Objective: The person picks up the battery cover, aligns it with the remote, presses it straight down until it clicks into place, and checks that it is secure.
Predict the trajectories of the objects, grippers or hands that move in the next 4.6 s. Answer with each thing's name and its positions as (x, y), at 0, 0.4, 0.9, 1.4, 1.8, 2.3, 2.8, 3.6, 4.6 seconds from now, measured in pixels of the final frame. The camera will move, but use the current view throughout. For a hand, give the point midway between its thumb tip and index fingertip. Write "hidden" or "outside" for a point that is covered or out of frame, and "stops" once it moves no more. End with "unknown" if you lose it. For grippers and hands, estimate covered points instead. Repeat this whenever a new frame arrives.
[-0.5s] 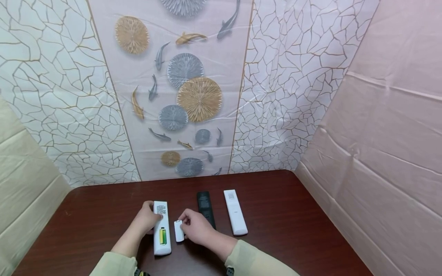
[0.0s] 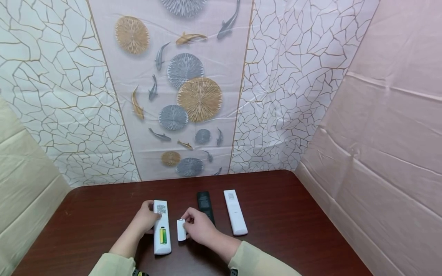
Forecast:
white remote control: (162, 226) (164, 221) (170, 216) (172, 216) (173, 216) (175, 216) stops
left hand: (161, 207) (165, 201) (168, 197) (170, 197) (171, 198) (173, 198) stops
right hand: (187, 220) (191, 217) (193, 214) (191, 212) (185, 213) (182, 217) (182, 217) (184, 216) (186, 208)

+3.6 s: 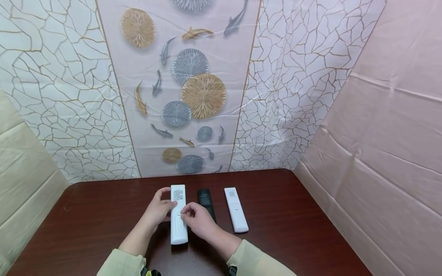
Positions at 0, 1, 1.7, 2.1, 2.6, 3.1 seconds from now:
right hand: (187, 213) (188, 205) (188, 205) (191, 209) (211, 221) (226, 226)

